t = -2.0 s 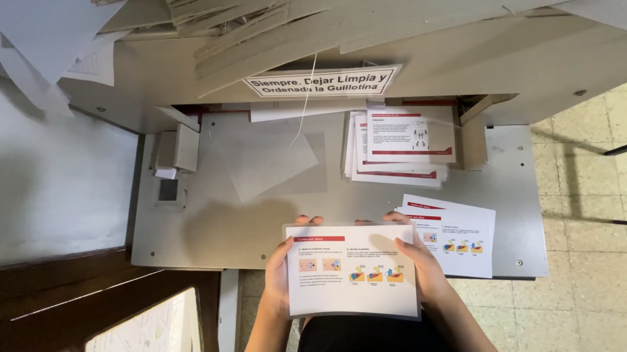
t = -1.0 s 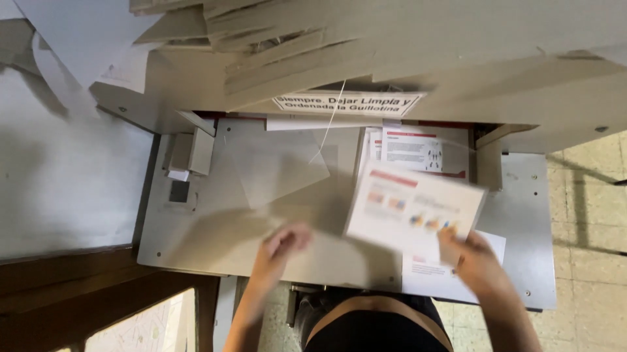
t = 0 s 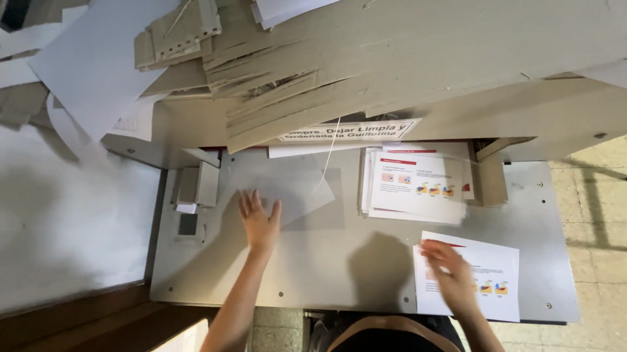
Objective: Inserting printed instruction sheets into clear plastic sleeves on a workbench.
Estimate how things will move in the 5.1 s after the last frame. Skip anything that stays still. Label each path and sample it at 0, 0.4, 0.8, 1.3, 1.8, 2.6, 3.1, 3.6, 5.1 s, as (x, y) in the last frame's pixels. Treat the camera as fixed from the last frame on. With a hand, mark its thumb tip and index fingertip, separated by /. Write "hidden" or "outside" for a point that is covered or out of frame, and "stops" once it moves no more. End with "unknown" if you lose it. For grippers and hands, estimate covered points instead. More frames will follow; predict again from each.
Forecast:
clear plastic sleeve: (289, 196) (290, 196) (289, 194) (284, 196) (277, 195) (301, 266) (325, 276) (343, 301) outside
clear plastic sleeve: (289, 196) (290, 196) (289, 194) (284, 196) (277, 195) (303, 268) (327, 276) (346, 302) outside
left hand: (280, 201)/(256, 191) (280, 210)/(258, 195) (285, 217)/(260, 197) (285, 215)/(261, 197) (256, 212)/(246, 206) (269, 292)/(270, 275) (285, 294)/(313, 276) (281, 331)/(310, 281) outside
right hand: (428, 259)/(422, 244) (328, 201)/(329, 187) (316, 196)/(321, 189) (315, 193)/(321, 180) (313, 200)/(314, 185) (346, 269)/(348, 251) (371, 293)/(372, 263) (402, 318)/(392, 271) outside

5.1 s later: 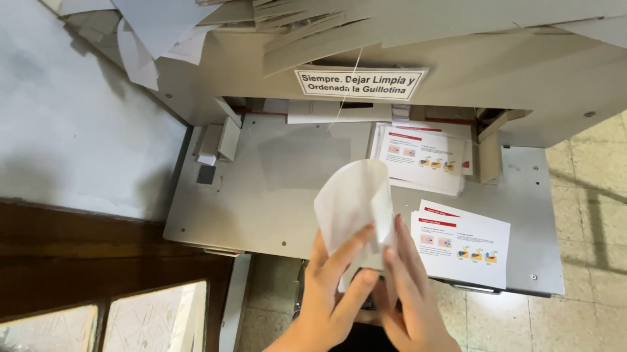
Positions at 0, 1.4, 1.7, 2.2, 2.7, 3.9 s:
clear plastic sleeve: (348, 210) (349, 221) (347, 221) (343, 222) (342, 221) (317, 162)
clear plastic sleeve: (361, 212) (371, 226) (369, 225) (366, 226) (368, 230) (418, 233)
left hand: (371, 272)/(372, 230) (373, 260)/(375, 234) (375, 261)/(372, 231) (373, 260)/(371, 228) (357, 249)/(367, 242) (272, 168)/(278, 170)
right hand: (373, 284)/(388, 246) (370, 281)/(393, 221) (372, 280)/(390, 223) (377, 282)/(382, 222) (385, 277)/(385, 220) (445, 256)/(441, 233)

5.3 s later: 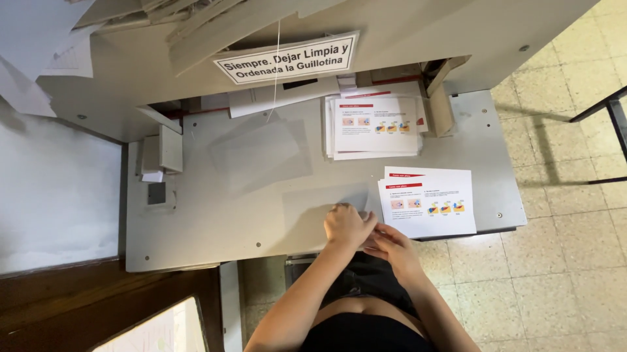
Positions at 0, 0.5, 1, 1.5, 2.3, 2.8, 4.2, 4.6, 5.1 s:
clear plastic sleeve: (328, 214) (326, 214) (326, 215) (332, 215) (328, 216) (299, 219) (296, 219) (281, 227) (268, 229)
printed instruction sheet with red header: (430, 205) (430, 205) (430, 205) (430, 205) (430, 205) (430, 205) (436, 208) (375, 218) (331, 215)
left hand: (375, 217)/(348, 218) (374, 216)/(349, 221) (377, 217)/(348, 221) (375, 216)/(355, 229) (362, 213)/(350, 227) (299, 218)/(300, 217) (329, 251)/(332, 226) (316, 225)/(328, 228) (292, 220)/(294, 225)
right hand: (376, 237)/(373, 225) (373, 227)/(369, 222) (369, 227)/(365, 223) (362, 223)/(363, 220) (355, 223)/(353, 222) (401, 221)/(401, 213) (472, 218)/(481, 219) (426, 220)/(429, 217) (370, 218)/(378, 208)

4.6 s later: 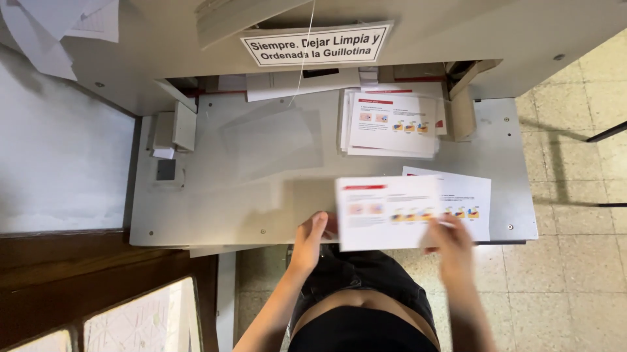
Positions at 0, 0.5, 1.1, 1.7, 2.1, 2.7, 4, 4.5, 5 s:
clear plastic sleeve: (289, 213) (275, 214) (269, 210) stops
printed instruction sheet with red header: (388, 212) (344, 207) (340, 205) stops
left hand: (325, 214)/(336, 219) (300, 207)/(301, 213) (300, 204)/(297, 208) (297, 208)/(295, 212) (296, 208)/(296, 212) (296, 207)/(294, 211) (299, 206)/(292, 208) (297, 206)/(286, 210) (295, 214)/(290, 213)
right hand: (437, 221)/(440, 218) (379, 214)/(388, 205) (376, 212)/(385, 202) stops

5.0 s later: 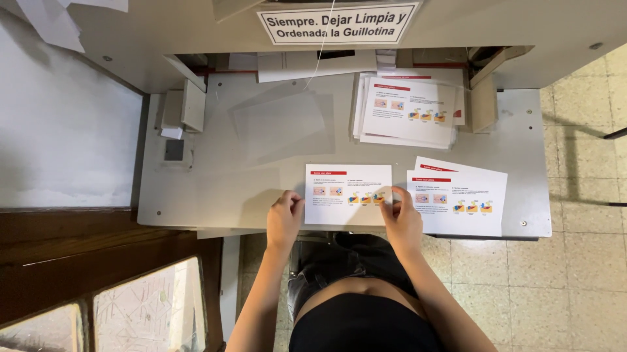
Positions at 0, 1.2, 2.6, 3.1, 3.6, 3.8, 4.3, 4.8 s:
clear plastic sleeve: (272, 199) (270, 199) (270, 199) (252, 201) (203, 208) (224, 210) (260, 224) (330, 203)
left hand: (302, 202)/(298, 201) (346, 231)/(347, 214) (358, 222)/(345, 181) (283, 245)/(270, 209) (203, 232)/(213, 219) (196, 236)/(191, 217) (222, 240)/(226, 217) (293, 228)/(300, 226)
right hand: (381, 204)/(391, 192) (382, 205)/(390, 193) (362, 230)/(364, 200) (363, 236)/(361, 201) (311, 246)/(318, 218) (279, 253)/(283, 226) (318, 259)/(318, 249) (384, 215)/(387, 200)

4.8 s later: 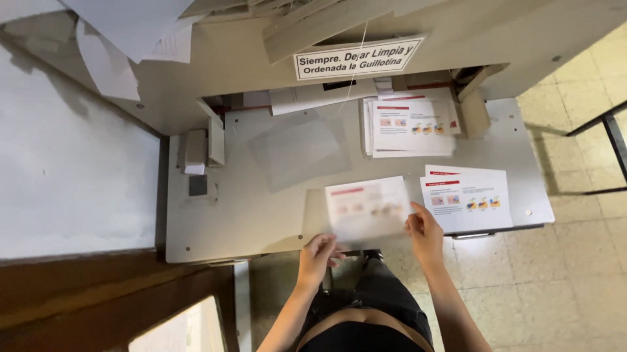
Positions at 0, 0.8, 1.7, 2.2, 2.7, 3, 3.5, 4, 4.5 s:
clear plastic sleeve: (366, 211) (376, 208) (375, 208) (374, 206) (374, 206) (374, 206) (376, 207) (407, 215) (512, 196)
left hand: (333, 241)/(337, 238) (337, 231)/(341, 231) (337, 234)/(338, 240) (336, 236)/(336, 241) (336, 234)/(335, 240) (336, 233)/(335, 240) (336, 231)/(340, 236) (380, 231)/(388, 232) (376, 239)/(370, 214)
right hand: (412, 218)/(411, 205) (411, 206)/(410, 195) (411, 205)/(410, 195) (410, 205)/(410, 194) (409, 205)/(410, 195) (409, 205)/(410, 195) (413, 205)/(412, 195) (435, 221)/(437, 204) (541, 208)/(555, 186)

